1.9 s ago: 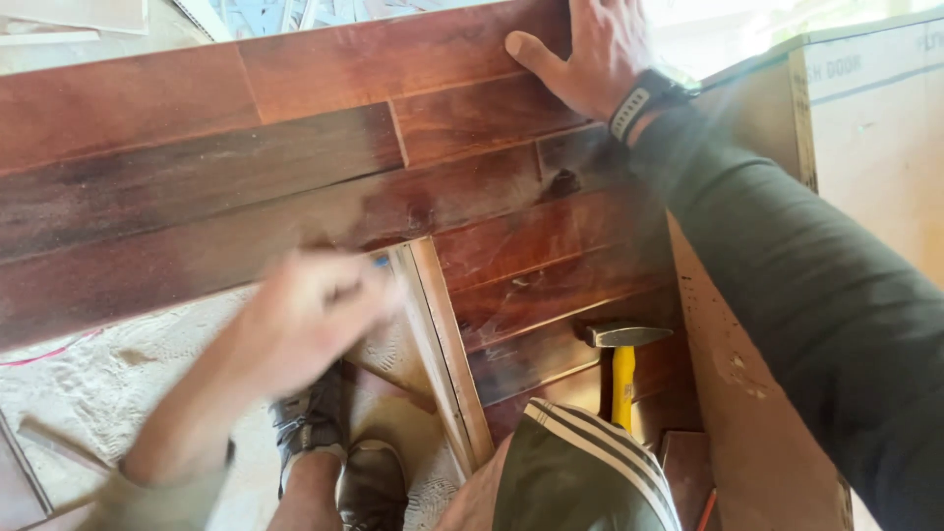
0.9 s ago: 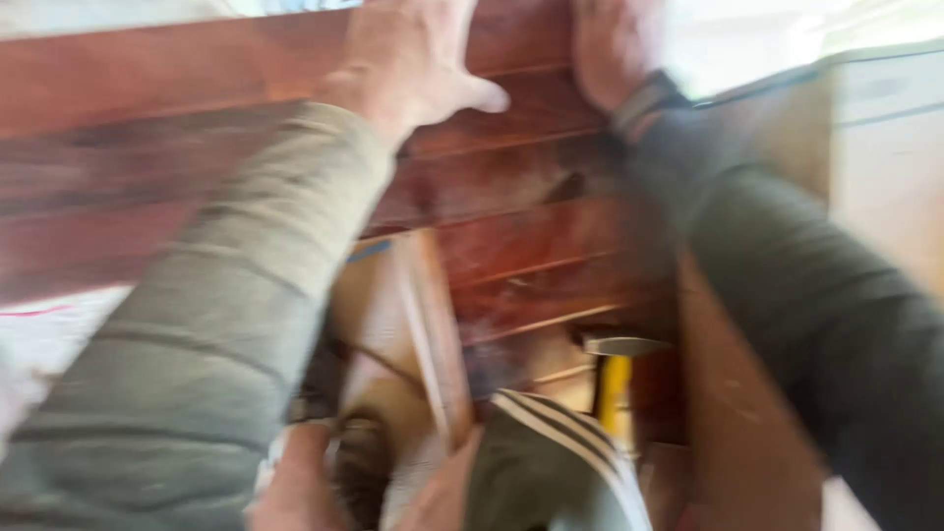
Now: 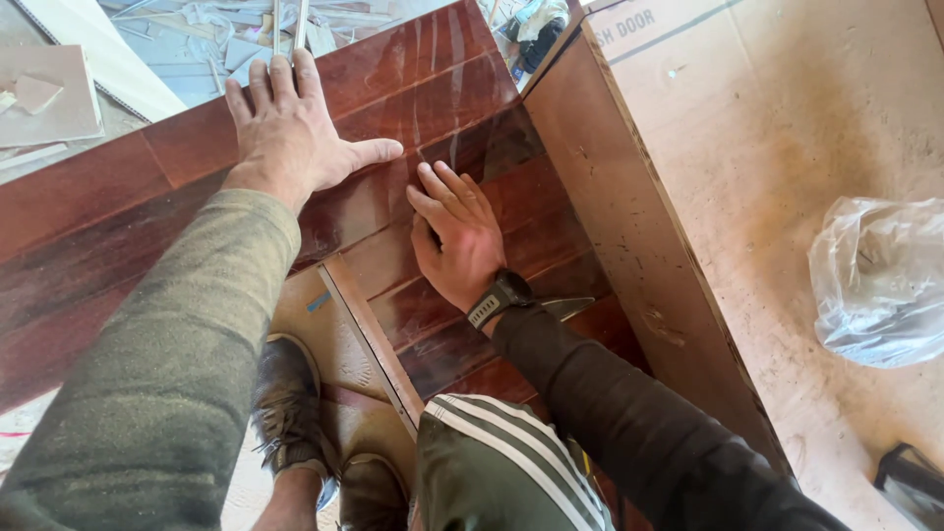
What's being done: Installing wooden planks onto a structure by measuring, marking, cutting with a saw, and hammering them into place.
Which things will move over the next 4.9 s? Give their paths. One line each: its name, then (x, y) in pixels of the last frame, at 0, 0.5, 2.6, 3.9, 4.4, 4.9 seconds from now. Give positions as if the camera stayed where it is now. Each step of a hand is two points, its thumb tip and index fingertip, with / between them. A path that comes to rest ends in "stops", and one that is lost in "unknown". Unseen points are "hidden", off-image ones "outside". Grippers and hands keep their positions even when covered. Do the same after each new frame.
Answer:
long red-brown wooden panel: (229, 192) (228, 201) hidden (191, 214) stops
thin wooden strip: hidden hidden (150, 512) (277, 261) (307, 226) (303, 220)
left hand: (407, 146)/(296, 48) (408, 147)/(302, 48) (163, 495)/(162, 492) (280, 315)/(292, 317) (316, 262)/(312, 273) (337, 264)/(298, 182)

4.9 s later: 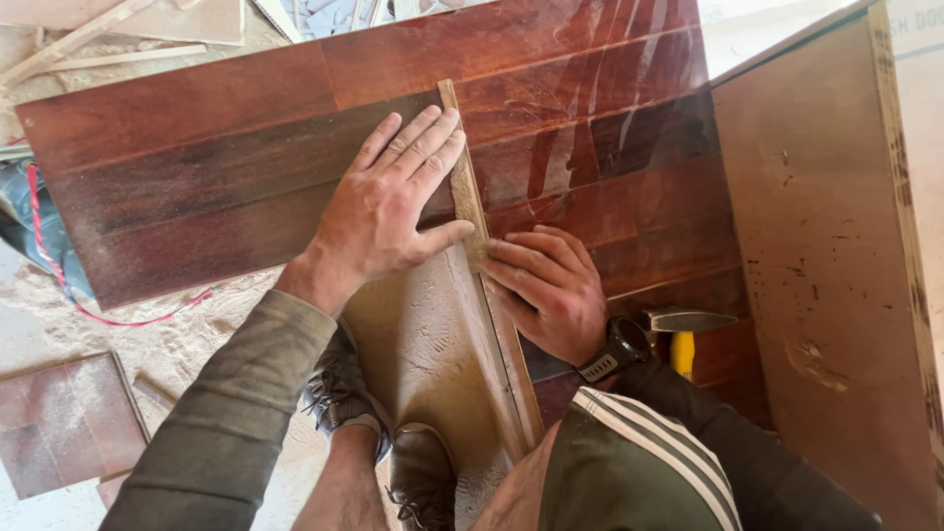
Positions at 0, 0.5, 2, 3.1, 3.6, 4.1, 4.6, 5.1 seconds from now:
thin wooden strip: (465, 177) (467, 177) (468, 178) (467, 183) (466, 207) (460, 209) (460, 180) (455, 180)
orange pencil: hidden hidden hidden hidden (761, 511) (761, 511) (802, 497) (514, 224)
left hand: (480, 231)/(466, 136) (479, 227)/(467, 132) (479, 227)/(468, 132) (483, 234)/(467, 138) (468, 239)/(460, 149) (461, 238)/(453, 149) (467, 231)/(457, 137) (467, 230)/(453, 136)
right hand: (486, 281)/(478, 268) (480, 293)/(485, 290) (486, 289)/(491, 290) unknown

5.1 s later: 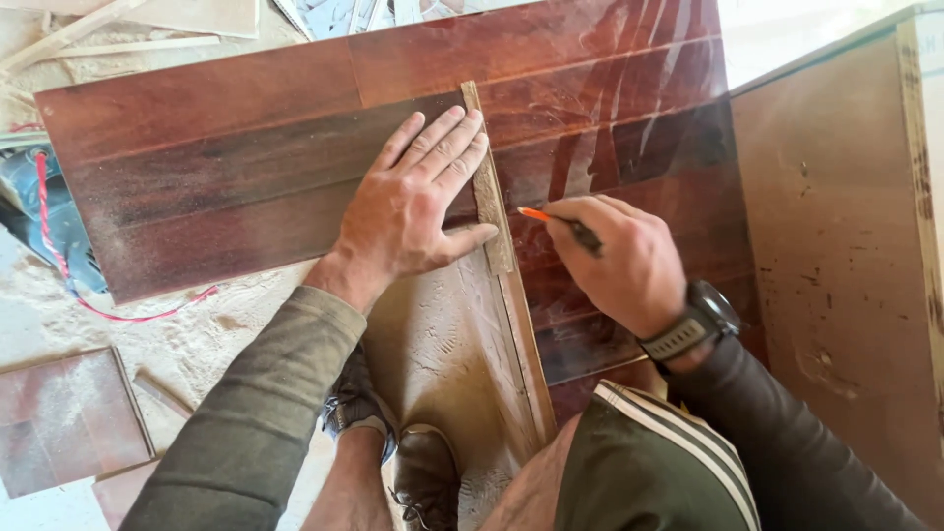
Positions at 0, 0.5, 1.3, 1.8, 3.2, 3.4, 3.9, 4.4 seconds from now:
thin wooden strip: (488, 178) (486, 175) (488, 176) (488, 177) (467, 198) (463, 185) (668, 268) (670, 310)
orange pencil: (558, 224) (525, 167) (521, 99) (531, 125) (502, 167) (465, 184) (701, 289) (710, 340)
left hand: (498, 229)/(489, 133) (495, 230)/(486, 132) (496, 231)/(486, 135) (494, 233)/(488, 136) (470, 218)/(459, 164) (440, 209)/(450, 184) (371, 216)/(373, 208) (376, 214)/(358, 199)
right hand: (556, 225)/(551, 213) (510, 160)/(517, 164) (504, 87)/(503, 98) (523, 113)/(526, 118) (485, 218)/(498, 165) (480, 256)/(463, 183) (685, 339)/(705, 273) (668, 378)/(708, 318)

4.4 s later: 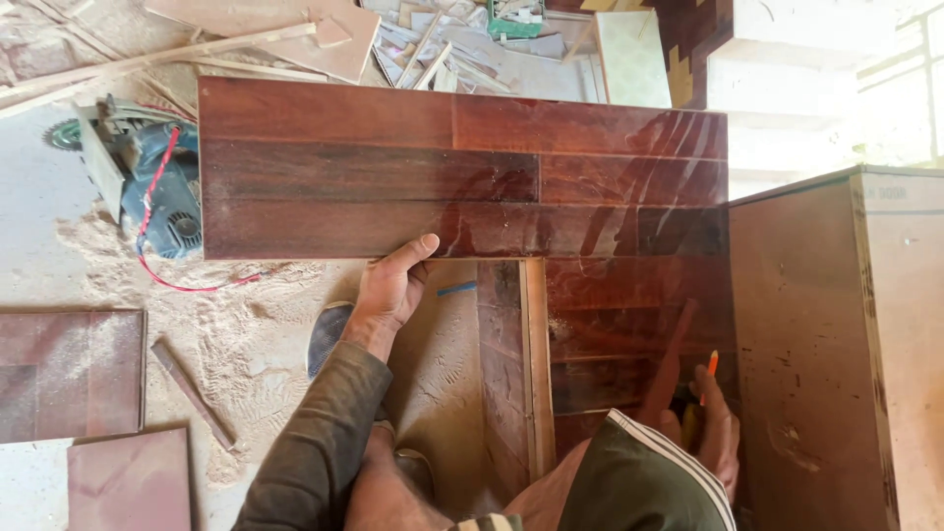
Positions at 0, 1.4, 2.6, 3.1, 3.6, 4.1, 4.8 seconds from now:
long red-brown wooden panel: (465, 174) outside outside outside outside outside outside
teal circular saw: (145, 180) (145, 180) outside outside outside outside (2, 517)
left hand: (434, 239)/(422, 224) outside outside outside outside outside outside
right hand: (664, 422)/(702, 373) (554, 321)/(567, 316) outside outside outside outside outside

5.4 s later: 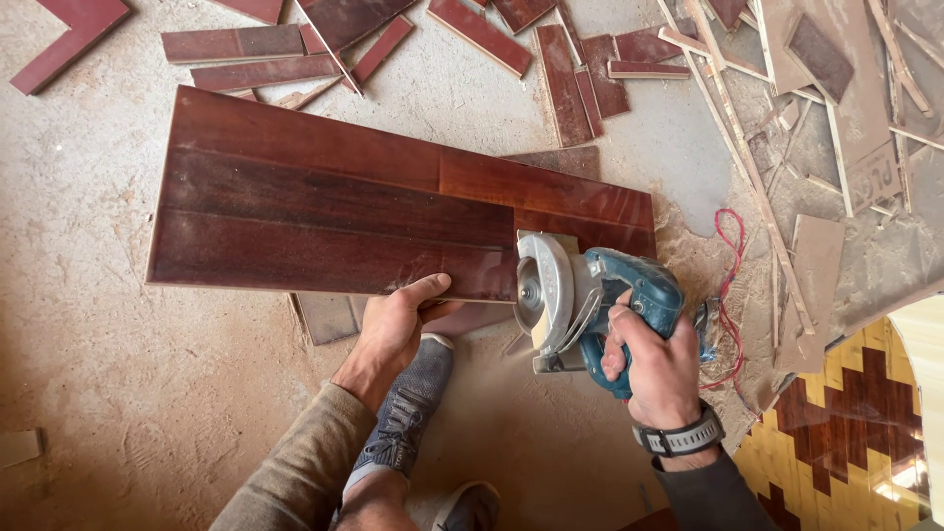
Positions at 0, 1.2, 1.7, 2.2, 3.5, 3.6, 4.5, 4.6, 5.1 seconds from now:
long red-brown wooden panel: (410, 211) (404, 232) (405, 244) (406, 256) (255, 232) stops
short red-brown wooden panel piece: hidden hidden hidden hidden (579, 298) (579, 298) (602, 310) (671, 335) outside
teal circular saw: (593, 307) (584, 264) (580, 251) (578, 247) (730, 248) (721, 240) (708, 237) stops
left hand: (454, 271)/(441, 283) (463, 291)/(444, 297) (456, 305)/(447, 303) (447, 324)/(451, 318) (377, 312)/(390, 308) (453, 323)/(464, 330) (576, 351)/(545, 392) (653, 399)/(578, 460) outside
right hand: (613, 307)/(613, 313) (602, 262)/(603, 262) (595, 252)/(598, 248) (590, 244)/(592, 239) (796, 262)/(800, 285) (786, 251)/(791, 268) (751, 341)/(737, 330) (753, 391)/(720, 384) outside

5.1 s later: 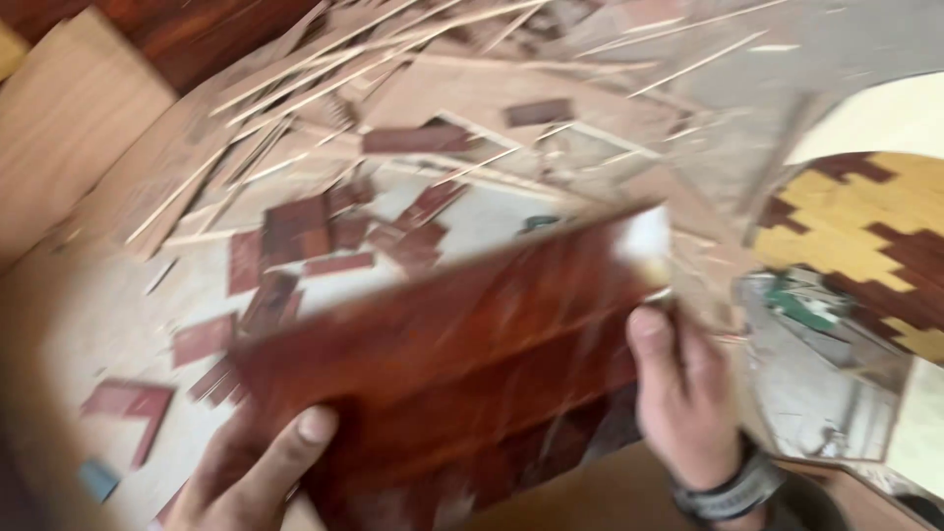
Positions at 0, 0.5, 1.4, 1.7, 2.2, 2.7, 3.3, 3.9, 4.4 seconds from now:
short red-brown wooden panel piece: (465, 383) (713, 523) outside outside outside outside outside stops
left hand: (369, 425)/(380, 396) outside outside outside/(937, 463) (913, 487)/(901, 476) (900, 489)/(889, 489) (895, 489)/(885, 493) (892, 488)/(878, 490) (871, 479)/(875, 486)
right hand: (612, 334)/(608, 333) outside/(902, 358) outside outside outside outside outside outside outside

